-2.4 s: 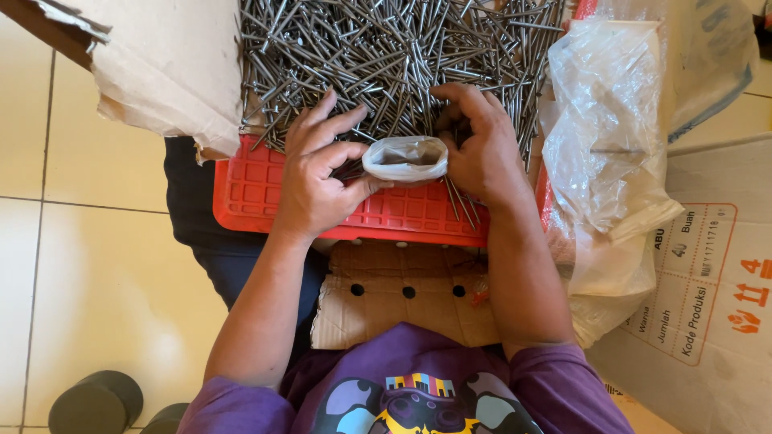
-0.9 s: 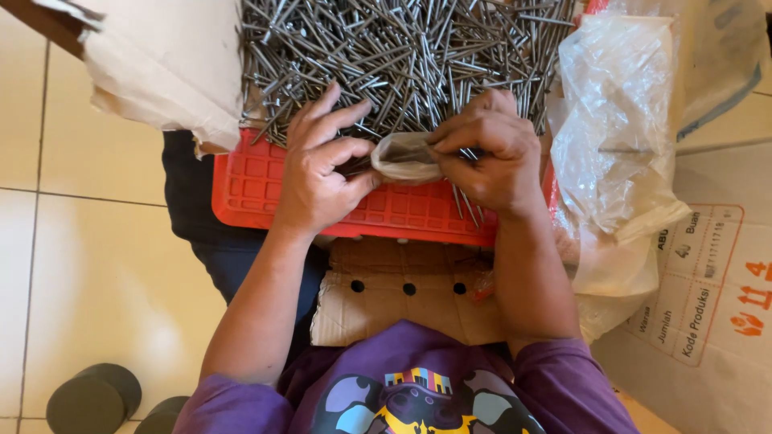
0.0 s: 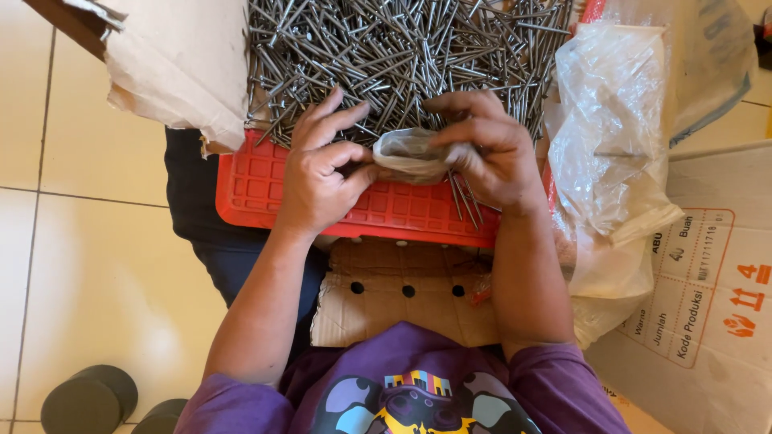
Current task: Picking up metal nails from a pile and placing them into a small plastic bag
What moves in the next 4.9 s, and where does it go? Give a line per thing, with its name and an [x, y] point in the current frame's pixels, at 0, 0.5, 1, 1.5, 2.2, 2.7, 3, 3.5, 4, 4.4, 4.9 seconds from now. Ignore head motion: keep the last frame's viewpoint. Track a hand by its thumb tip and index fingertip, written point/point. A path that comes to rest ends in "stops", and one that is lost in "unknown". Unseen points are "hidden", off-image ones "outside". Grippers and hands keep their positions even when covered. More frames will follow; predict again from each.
metal nail: hidden hidden hidden hidden [501, 81] [486, 102] [469, 118] [427, 147] hidden hidden hidden
left hand: [391, 165]/[372, 162] [407, 186]/[374, 158] [400, 177]/[372, 164] [397, 173]/[370, 165] [400, 181]/[378, 149] [391, 169]/[378, 150] [394, 172]/[377, 151] [397, 168]/[375, 160] [394, 167]/[376, 158] stops
right hand: [439, 152]/[426, 142] [439, 126]/[443, 98] [446, 124]/[458, 101] [448, 116]/[456, 110] [489, 112]/[496, 102] [467, 134]/[539, 44] [459, 138]/[497, 100] [427, 148]/[435, 144] [415, 187]/[419, 160] [436, 156]/[423, 134] [443, 125]/[446, 100]

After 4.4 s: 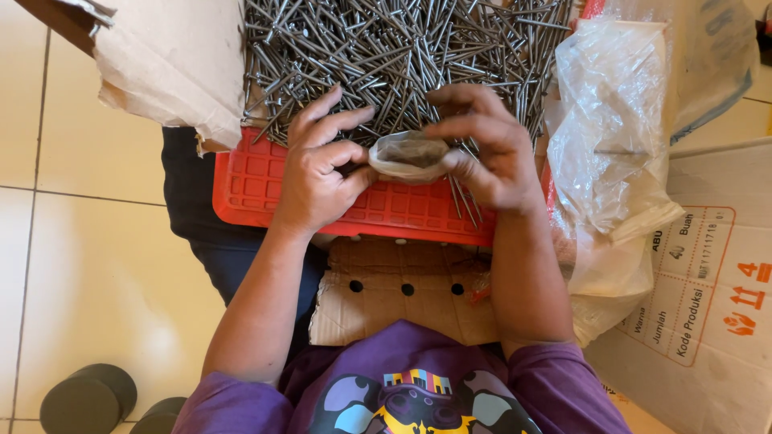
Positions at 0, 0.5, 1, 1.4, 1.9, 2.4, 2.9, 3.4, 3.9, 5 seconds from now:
metal nail: hidden hidden [455, 109] [467, 117] [481, 110] [456, 112] [442, 133] [432, 153] hidden hidden
left hand: [391, 165]/[372, 162] [387, 167]/[366, 169] [385, 167]/[368, 167] [398, 180]/[368, 165] [391, 170]/[369, 164] [392, 171]/[368, 165] [396, 172]/[371, 156] [398, 175]/[371, 158] [391, 166]/[375, 159] [394, 173]/[372, 164]
right hand: [435, 155]/[422, 132] [442, 123]/[445, 98] [458, 129]/[456, 86] [473, 134]/[473, 64] [484, 106]/[514, 51] [471, 101]/[464, 95] [460, 124]/[452, 118] [456, 141]/[464, 135] [420, 166]/[416, 159] [432, 130]/[441, 112]

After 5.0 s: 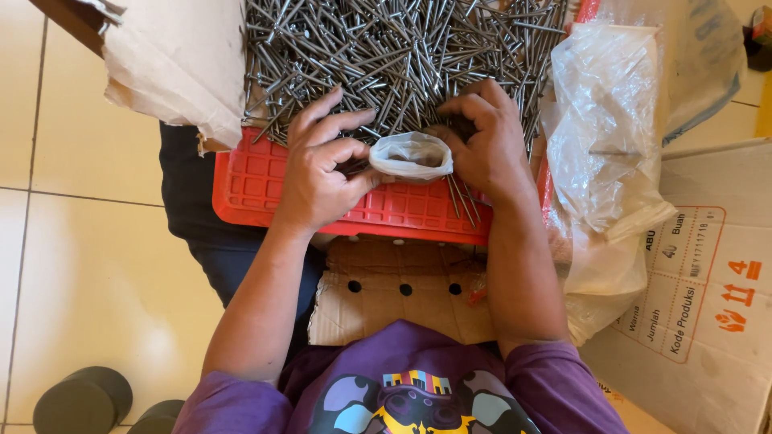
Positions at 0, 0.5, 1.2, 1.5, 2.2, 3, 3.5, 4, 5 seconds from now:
metal nail: hidden hidden hidden hidden [484, 111] [422, 152] hidden hidden hidden
right hand: [431, 128]/[440, 110] [451, 122]/[453, 92] [459, 113]/[465, 73] [461, 116]/[465, 74] [484, 113]/[530, 79] [440, 143]/[446, 136] [452, 125]/[452, 126] [415, 160]/[411, 151] [452, 126]/[450, 102]

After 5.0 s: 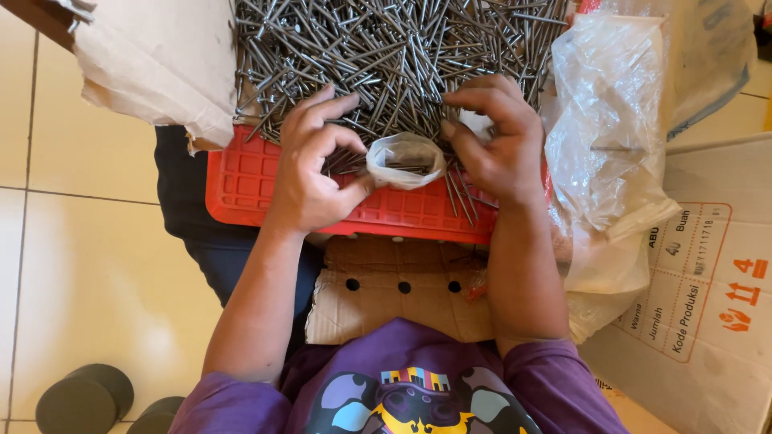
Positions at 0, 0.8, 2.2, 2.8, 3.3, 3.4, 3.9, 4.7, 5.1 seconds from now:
small clear plastic bag: [405, 162] [402, 168] [397, 163] [389, 167] [400, 188] [406, 189] [394, 192] [394, 210] [405, 210]
left hand: [383, 175]/[359, 151] [399, 204]/[385, 161] [389, 177]/[362, 155] [400, 190]/[372, 157] [385, 180]/[371, 173] [389, 186]/[371, 177] [363, 197]/[372, 201] [372, 235]/[361, 243] [377, 229]/[365, 226]
right hand: [448, 123]/[446, 98] [429, 111]/[421, 106] [463, 143]/[448, 144] [408, 168]/[407, 158] [421, 180]/[425, 174] [430, 184]/[432, 179] [420, 201]/[424, 191] [425, 223]/[433, 219] [445, 225]/[457, 229]

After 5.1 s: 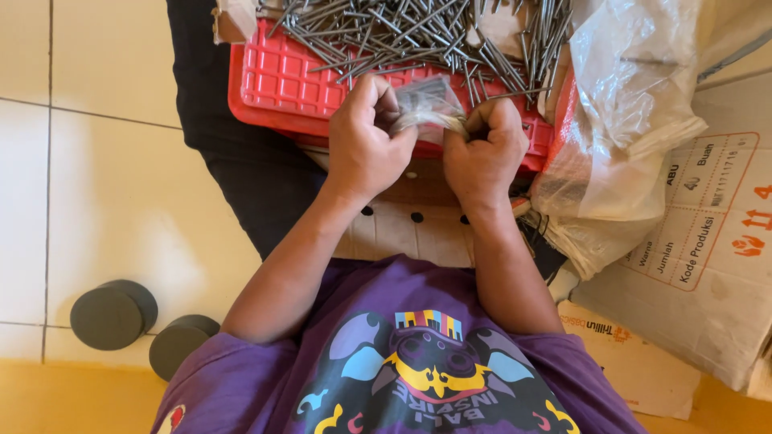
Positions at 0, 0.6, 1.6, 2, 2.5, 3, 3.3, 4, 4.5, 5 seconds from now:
small clear plastic bag: [426, 107] [415, 107] [416, 93] [427, 92] [417, 84] [419, 87] [423, 80] [429, 73] [421, 91] [421, 87]
left hand: [397, 123]/[387, 114] [385, 114]/[387, 116] [423, 81]/[399, 70] [394, 70]/[379, 69] [411, 86]/[402, 85] [385, 90]/[383, 80] [386, 79]/[386, 68] [417, 66]/[401, 59] [400, 89]/[384, 74] [405, 94]/[398, 97]
right hand: [464, 132]/[476, 132] [440, 121]/[451, 109] [442, 100]/[447, 92] [462, 86]/[483, 80] [443, 86]/[446, 78] [451, 94]/[459, 81] [456, 78]/[462, 67] [446, 74]/[466, 67] [445, 103]/[451, 93] [452, 88]/[459, 78]

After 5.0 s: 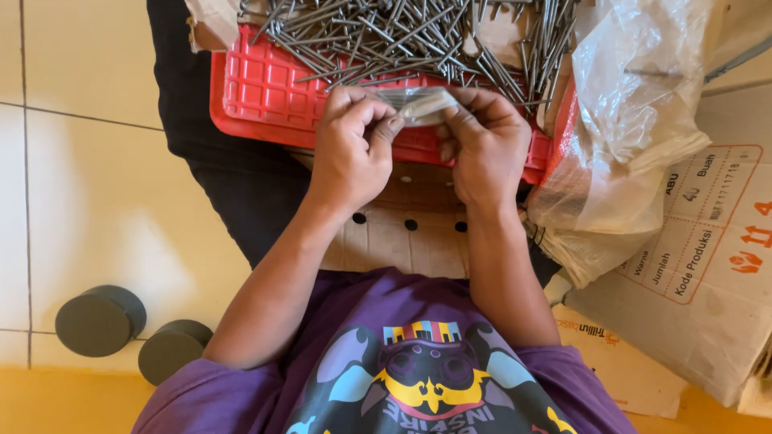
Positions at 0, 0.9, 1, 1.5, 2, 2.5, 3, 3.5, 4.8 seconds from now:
small clear plastic bag: [414, 105] [405, 103] [407, 110] [408, 105] [409, 95] [410, 101] [403, 105] [403, 98] [406, 90]
left hand: [396, 114]/[390, 117] [385, 101]/[384, 109] [386, 108]/[381, 120] [400, 120]/[386, 92] [392, 101]/[383, 88] [378, 101]/[364, 94] [372, 92]/[351, 92] [363, 93]/[361, 71] [377, 118]/[385, 93]
right hand: [447, 105]/[454, 95] [426, 121]/[433, 117] [426, 130]/[438, 128] [425, 116]/[437, 101] [430, 96]/[437, 87] [441, 120]/[456, 94] [427, 108]/[434, 97] [427, 103]/[430, 97] [422, 91]/[434, 77]

